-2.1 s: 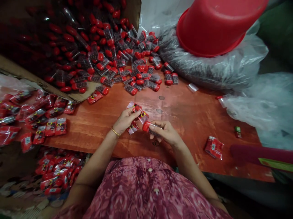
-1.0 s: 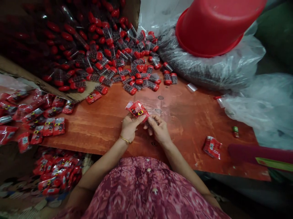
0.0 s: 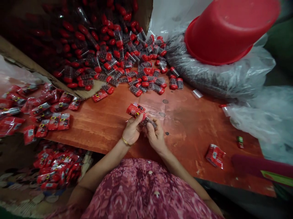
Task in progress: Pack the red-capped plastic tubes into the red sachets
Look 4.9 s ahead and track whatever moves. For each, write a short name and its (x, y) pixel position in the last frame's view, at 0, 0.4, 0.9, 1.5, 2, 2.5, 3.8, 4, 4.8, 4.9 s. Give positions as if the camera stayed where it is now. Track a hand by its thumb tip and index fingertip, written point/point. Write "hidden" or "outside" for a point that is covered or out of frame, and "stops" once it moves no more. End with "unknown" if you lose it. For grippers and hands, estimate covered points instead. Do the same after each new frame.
red-capped plastic tube: (148, 122) (148, 123) (148, 124) (138, 119) (82, 120) (75, 124) (75, 124) (75, 124) hidden hidden
red printed sachet: (136, 113) (133, 114) (138, 113) (131, 115) (81, 120) (74, 124) (74, 124) (74, 124) hidden hidden
tube packed in red sachet: (99, 96) (99, 96) (99, 96) (99, 96) (99, 96) (113, 103) (131, 123) (124, 120) (85, 122) (83, 123)
left hand: (146, 114)/(147, 114) (146, 116)/(148, 115) (147, 117)/(150, 116) (139, 116)/(141, 128) (83, 118)/(92, 116) (77, 123)/(89, 118) (128, 120)/(125, 115) (120, 118)/(119, 114) (81, 119)/(85, 109) (79, 119)/(83, 109)
right hand: (148, 124)/(147, 124) (144, 124)/(143, 123) (144, 124)/(143, 123) (139, 123)/(141, 122) (105, 107)/(106, 103) (112, 106)/(110, 104) (136, 132)/(131, 117) (127, 127)/(124, 119) (138, 129)/(133, 127) (140, 128)/(136, 126)

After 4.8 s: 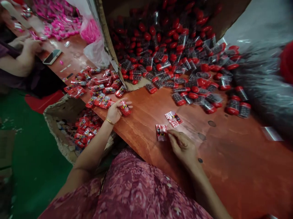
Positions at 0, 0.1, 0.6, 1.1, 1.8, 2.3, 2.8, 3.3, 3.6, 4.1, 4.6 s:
tube packed in red sachet: (125, 109) (123, 108) (115, 111) (109, 114) (87, 101) stops
red-capped plastic tube: hidden hidden hidden hidden hidden hidden (183, 101) (201, 128) (201, 128) (201, 128) (203, 138)
red printed sachet: hidden hidden hidden hidden hidden (160, 122) (160, 122) (161, 123) (172, 115) (176, 120) (182, 122)
left hand: (122, 105)/(127, 97) (121, 104)/(126, 97) (112, 108)/(119, 99) (107, 110)/(109, 103) (98, 117)/(97, 114) (160, 126)/(161, 121) (158, 124)/(161, 121) (158, 121)/(161, 119) (168, 117)/(166, 114) (181, 124)/(175, 124) (183, 120)/(178, 122)
right hand: (170, 136)/(165, 132) (172, 137)/(168, 133) (173, 137)/(170, 134) (172, 137)/(169, 134) (171, 135)/(169, 131) (167, 124)/(165, 121) (182, 105)/(182, 99) (176, 129)/(174, 127) (174, 121)/(170, 127) (181, 126)/(174, 133) (209, 143)/(205, 136)

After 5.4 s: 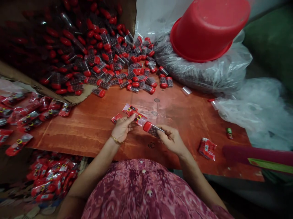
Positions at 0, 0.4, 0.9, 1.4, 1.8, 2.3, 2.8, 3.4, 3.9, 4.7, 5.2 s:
red-capped plastic tube: (153, 130) (151, 131) (151, 126) (143, 120) (122, 114) (61, 121) stops
red printed sachet: (137, 117) (139, 119) (141, 115) (135, 113) (120, 114) (60, 121) stops
red-capped plastic tube: hidden hidden hidden hidden hidden (143, 96) (150, 106) (150, 106) (150, 106) (151, 109) (148, 126)
red printed sachet: hidden hidden hidden hidden hidden (129, 110) (131, 111) (141, 110) (139, 113) (129, 115) (134, 116)
red-capped plastic tube: hidden hidden hidden hidden hidden (153, 93) (157, 101) stops
left hand: (136, 114)/(136, 117) (139, 115)/(138, 118) (149, 121)/(145, 120) (145, 116)/(141, 120) (123, 112)/(122, 115) (121, 112)/(121, 110) (132, 114)/(134, 113) (141, 116)/(139, 108) (137, 112)/(133, 114) (133, 112)/(132, 115) (139, 114)/(138, 117)
right hand: (156, 131)/(151, 132) (155, 131)/(149, 134) (153, 127)/(147, 126) (146, 121)/(144, 121) (133, 111)/(135, 114) (145, 102)/(141, 97) (144, 112)/(142, 111) (146, 110)/(146, 112) (147, 111)/(146, 114) (151, 113)/(152, 107) (151, 127)/(147, 127)

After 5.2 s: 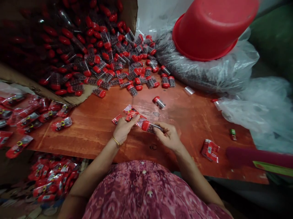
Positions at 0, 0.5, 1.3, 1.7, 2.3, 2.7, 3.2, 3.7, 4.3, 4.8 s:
red-capped plastic tube: (151, 128) (148, 124) (147, 120) (137, 117) (72, 125) stops
red printed sachet: (136, 117) (137, 117) (138, 115) (133, 115) (71, 125) stops
red-capped plastic tube: (159, 103) (159, 103) (159, 103) (159, 103) (156, 104) (157, 106) (157, 106) (157, 106) (157, 106) (158, 109)
red printed sachet: hidden hidden hidden hidden (132, 113) (136, 113) (135, 114) (134, 113) (138, 110) (135, 109)
left hand: (141, 116)/(140, 118) (146, 120)/(144, 119) (147, 120)/(148, 122) (142, 117)/(142, 120) (132, 115)/(130, 109) (131, 119)/(137, 116) (132, 113)/(133, 109) (133, 113)/(135, 111) (140, 111)/(139, 115) (135, 108)/(134, 111)
right hand: (154, 129)/(149, 129) (151, 125)/(146, 123) (149, 123)/(147, 122) (141, 121)/(143, 122) (156, 108)/(157, 101) (138, 115)/(139, 108) (142, 122)/(142, 121) (142, 115)/(140, 115) (143, 112)/(143, 120) (157, 111)/(159, 109)

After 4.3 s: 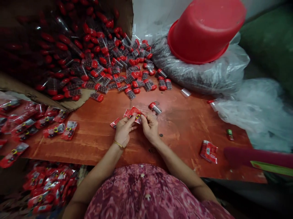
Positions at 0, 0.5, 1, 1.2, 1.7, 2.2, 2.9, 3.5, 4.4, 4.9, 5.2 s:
red-capped plastic tube: (155, 108) (155, 112) (150, 125) (149, 125) (147, 123) (133, 118) (79, 116) stops
red printed sachet: (136, 114) (133, 113) (139, 117) (137, 117) (135, 115) (125, 115) (78, 116) stops
red-capped plastic tube: hidden hidden hidden hidden hidden hidden (140, 106) (147, 116) (149, 116) (149, 117) (153, 122)
left hand: (138, 115)/(137, 119) (133, 111)/(132, 115) (137, 116)/(135, 120) (139, 116)/(137, 118) (142, 120)/(138, 119) (133, 117)/(131, 117) (130, 117)/(129, 115) (132, 115)/(134, 115) (134, 118)/(133, 119) (130, 112)/(128, 116) (132, 114)/(131, 118)
right hand: (141, 116)/(142, 124) (155, 114)/(157, 112) (151, 127)/(150, 125) (150, 126)/(149, 124) (148, 124)/(146, 122) (134, 123)/(134, 120) (141, 108)/(138, 104) (147, 120)/(147, 114) (136, 117)/(135, 126) (149, 120)/(150, 113) (157, 123)/(151, 127)

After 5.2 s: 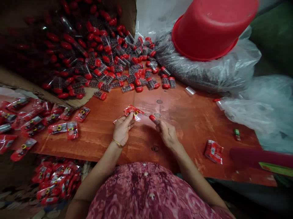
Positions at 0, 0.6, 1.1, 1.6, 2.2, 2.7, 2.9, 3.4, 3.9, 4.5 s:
red-capped plastic tube: (155, 120) (155, 132) (150, 132) (148, 127) (137, 116) (63, 116) stops
red printed sachet: (133, 113) (140, 116) (141, 121) (141, 117) (133, 113) (63, 116) stops
red-capped plastic tube: hidden hidden hidden hidden hidden (139, 83) (145, 96) (153, 112) (151, 109) (151, 118)
red-capped plastic tube: hidden hidden hidden hidden hidden hidden (141, 97) (147, 105) stops
red printed sachet: hidden hidden hidden hidden hidden (131, 112) (131, 112) (134, 112) (136, 108) (134, 111)
left hand: (135, 112)/(133, 116) (141, 115)/(140, 119) (143, 119)/(143, 120) (148, 123)/(145, 120) (139, 115)/(137, 116) (69, 116)/(82, 114) (125, 113)/(124, 109) (133, 110)/(134, 109) (138, 110)/(137, 113) (135, 107)/(133, 112)
right hand: (159, 121)/(154, 126) (158, 129)/(156, 141) (153, 127)/(153, 141) (151, 122)/(150, 133) (140, 117)/(142, 119) (137, 88)/(137, 80) (143, 98)/(143, 93) (144, 111)/(146, 111) (141, 108)/(144, 114) (150, 119)/(148, 116)

